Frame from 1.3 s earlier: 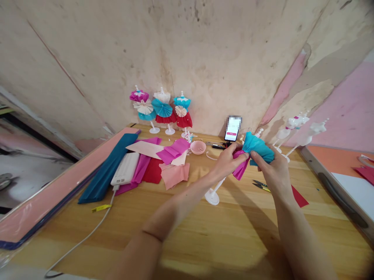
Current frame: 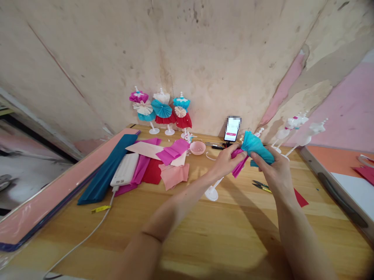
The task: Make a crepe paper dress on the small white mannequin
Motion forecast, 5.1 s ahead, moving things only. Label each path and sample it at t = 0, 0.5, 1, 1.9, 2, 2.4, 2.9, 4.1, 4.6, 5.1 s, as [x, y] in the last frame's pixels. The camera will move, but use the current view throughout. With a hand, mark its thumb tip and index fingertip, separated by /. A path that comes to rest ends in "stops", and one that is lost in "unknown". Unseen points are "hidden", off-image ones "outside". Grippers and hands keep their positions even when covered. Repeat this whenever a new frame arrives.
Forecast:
small white mannequin with teal and magenta crepe paper dress: [244, 156] [244, 156] [245, 158] [245, 157] [245, 157] [247, 158] [250, 161] [246, 156] stops
right hand: [252, 153]/[255, 157] [252, 153]/[255, 159] [253, 153]/[256, 159] [251, 153]/[256, 158] [251, 153]/[256, 158] [252, 154]/[266, 151] [258, 157]/[263, 153] [253, 154]/[256, 158] stops

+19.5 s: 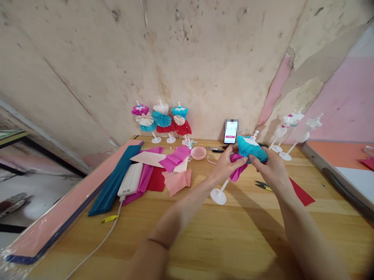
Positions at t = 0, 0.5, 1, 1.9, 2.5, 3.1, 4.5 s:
left hand: [249, 158]/[245, 150] [247, 157]/[243, 150] [245, 156]/[241, 149] [247, 155]/[243, 149] [246, 155]/[244, 149] [248, 156]/[244, 149] [243, 153]/[241, 146]
right hand: [250, 156]/[256, 160] [249, 156]/[254, 160] [248, 156]/[256, 162] [251, 155]/[255, 159] [251, 154]/[257, 160] [250, 155]/[255, 156] [249, 155]/[252, 152]

